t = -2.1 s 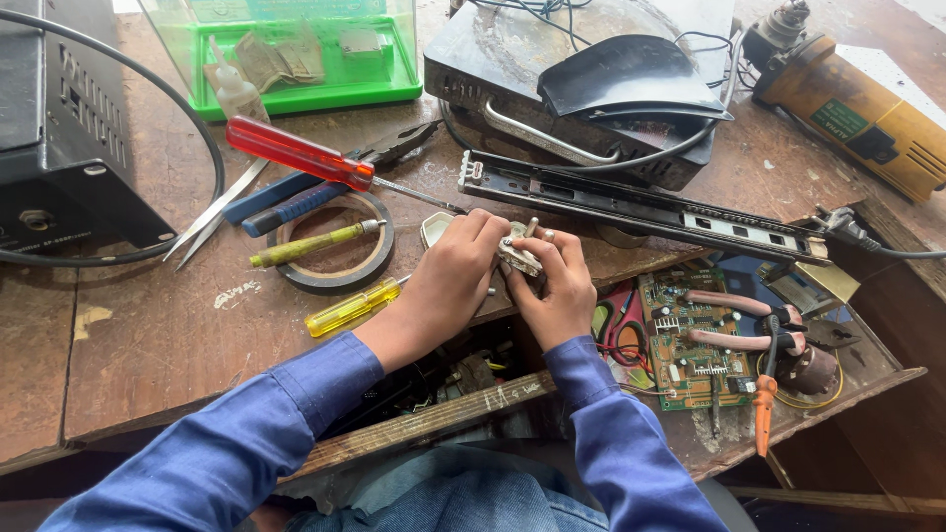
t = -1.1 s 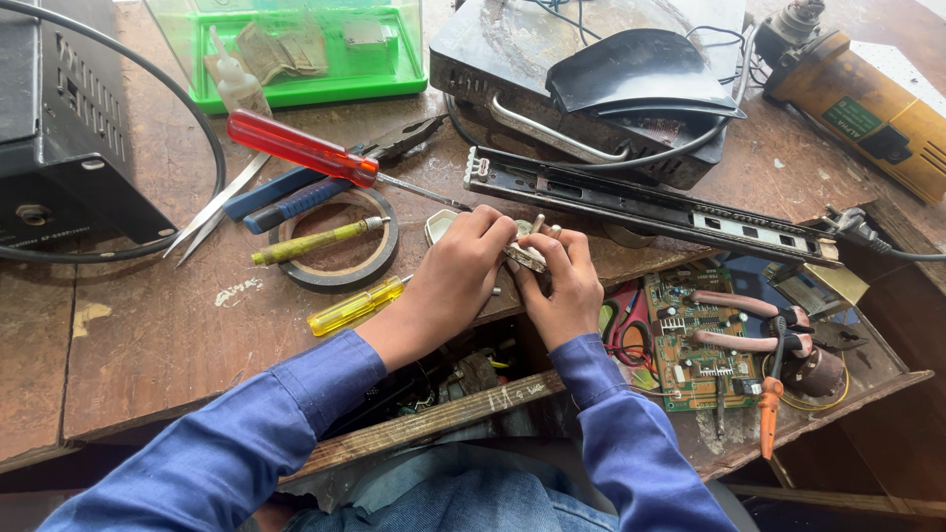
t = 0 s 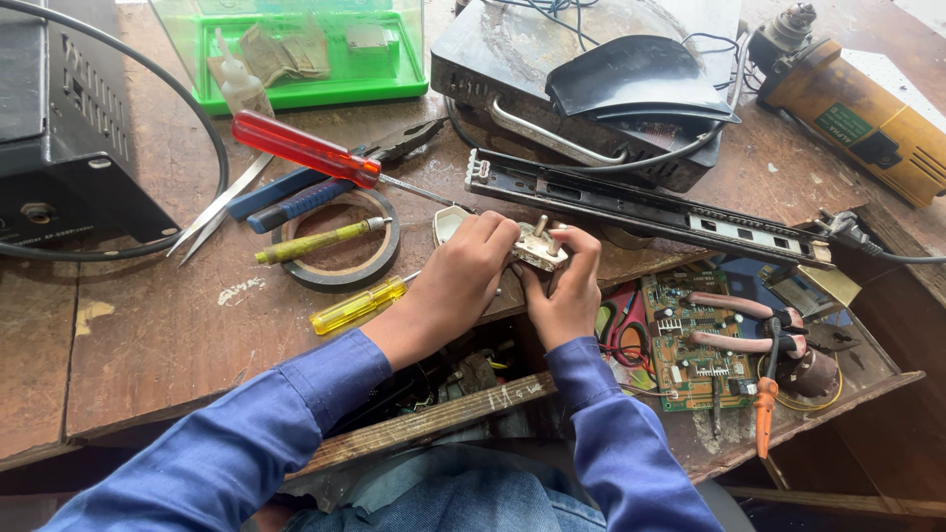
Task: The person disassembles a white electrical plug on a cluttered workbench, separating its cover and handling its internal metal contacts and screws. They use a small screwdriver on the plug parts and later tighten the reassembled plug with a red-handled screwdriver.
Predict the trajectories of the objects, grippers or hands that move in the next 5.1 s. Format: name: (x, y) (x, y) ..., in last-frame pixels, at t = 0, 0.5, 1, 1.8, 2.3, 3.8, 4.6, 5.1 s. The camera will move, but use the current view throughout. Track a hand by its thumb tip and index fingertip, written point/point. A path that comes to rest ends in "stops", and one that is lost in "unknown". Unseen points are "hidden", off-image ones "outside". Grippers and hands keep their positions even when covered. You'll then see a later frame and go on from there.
left hand: (496, 261)/(514, 237) (501, 258)/(520, 234) (511, 255)/(518, 229) (511, 262)/(521, 238) (501, 274)/(521, 238) (475, 255)/(498, 233) (509, 231)/(518, 219) (515, 231)/(527, 221)
right hand: (521, 266)/(563, 233) (574, 235)/(588, 217) (551, 224)/(547, 220) (545, 225)/(546, 205) (537, 231)/(541, 215) (526, 229)/(537, 212) stops

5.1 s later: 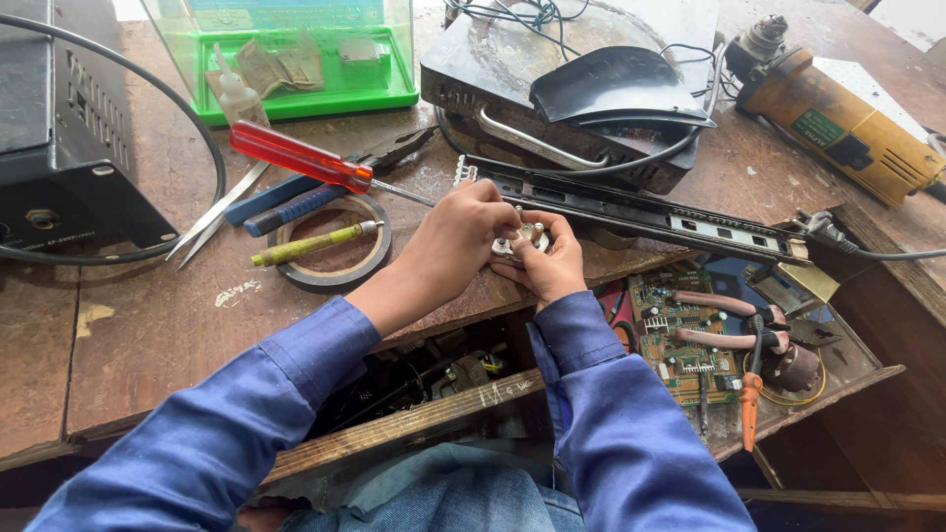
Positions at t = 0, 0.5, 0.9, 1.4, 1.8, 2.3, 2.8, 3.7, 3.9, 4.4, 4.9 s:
left hand: (503, 235)/(514, 225) (507, 231)/(510, 218) (500, 233)/(517, 225) (509, 232)/(510, 223) (504, 232)/(518, 215) (503, 232)/(515, 207) (499, 231)/(520, 210) (498, 232)/(517, 189) (500, 227)/(517, 190) (498, 228)/(511, 192) (503, 238)/(525, 210)

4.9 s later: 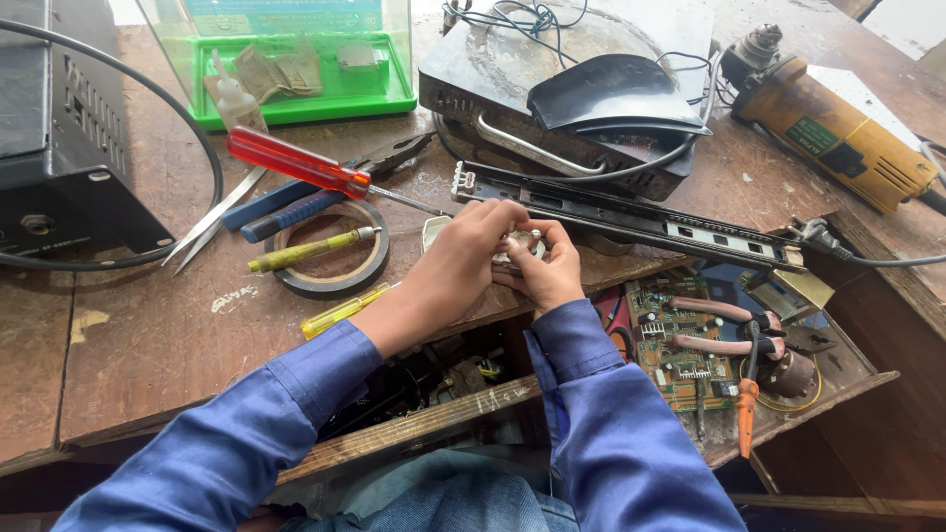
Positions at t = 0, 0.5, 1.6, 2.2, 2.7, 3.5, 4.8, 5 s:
small yellow-green tester screwdriver: (310, 250) (310, 250) (310, 250) (310, 250) (310, 250) (310, 250) (469, 215) (468, 216)
left hand: (500, 243)/(522, 216) (495, 240)/(520, 205) (498, 241)/(521, 200) (483, 228)/(498, 191) (490, 238)/(500, 207) (332, 270)/(321, 221) (445, 221)/(458, 202) (448, 221)/(451, 204)

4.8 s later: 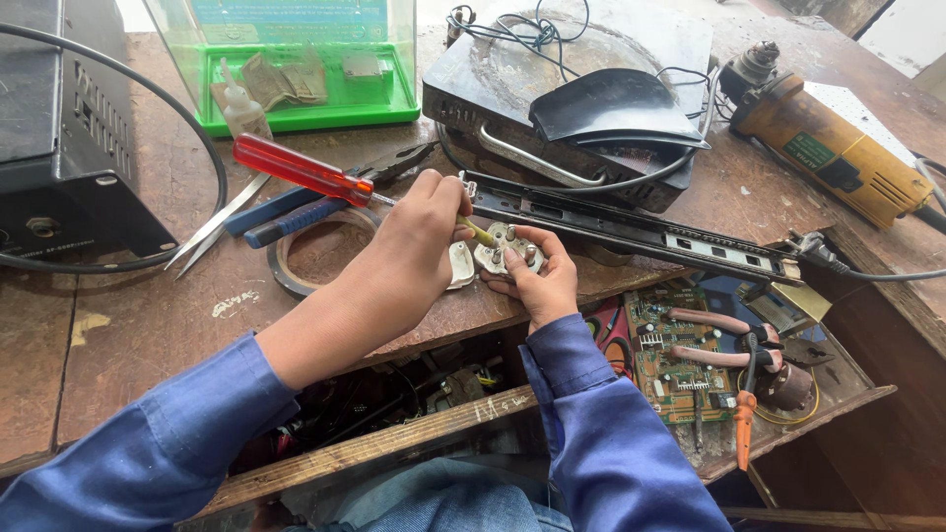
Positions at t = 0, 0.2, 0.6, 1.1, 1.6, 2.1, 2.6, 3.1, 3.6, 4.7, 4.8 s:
small yellow-green tester screwdriver: (470, 225) (469, 226) (472, 227) (471, 227) (469, 226) (468, 229) (478, 227) (488, 171) hidden hidden hidden
left hand: (446, 230)/(460, 211) (449, 229)/(452, 213) (452, 224)/(452, 210) (465, 222)/(458, 208) (459, 221)/(452, 209) (464, 220)/(452, 210) (490, 216)/(476, 190) (515, 144)/(509, 142) (500, 126)/(499, 140) (480, 108)/(492, 143) (477, 112)/(489, 143)

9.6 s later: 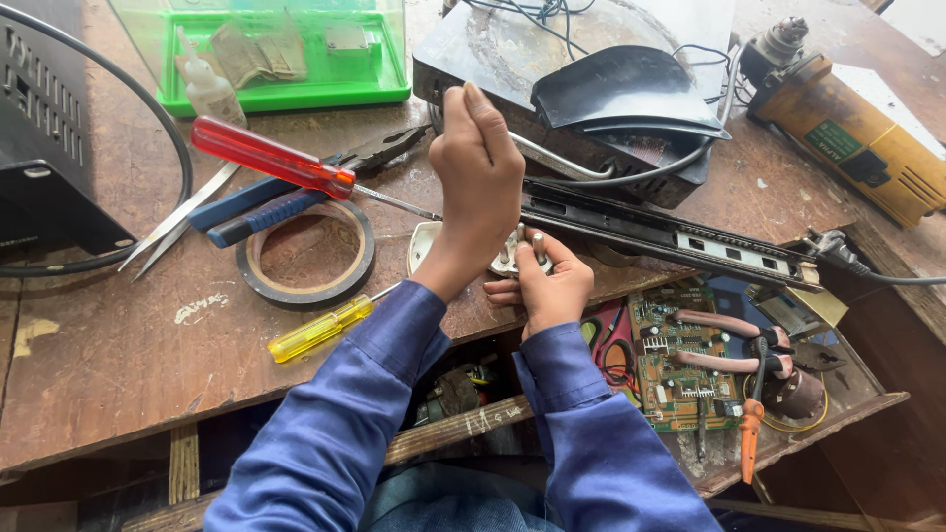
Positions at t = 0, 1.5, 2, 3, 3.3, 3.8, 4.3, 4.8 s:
left hand: (482, 92)/(491, 119) (494, 101)/(498, 126) (496, 94)/(504, 124) (501, 92)/(508, 126) (492, 91)/(503, 124) (503, 90)/(515, 124) (500, 92)/(517, 130) (444, 80)/(433, 116)

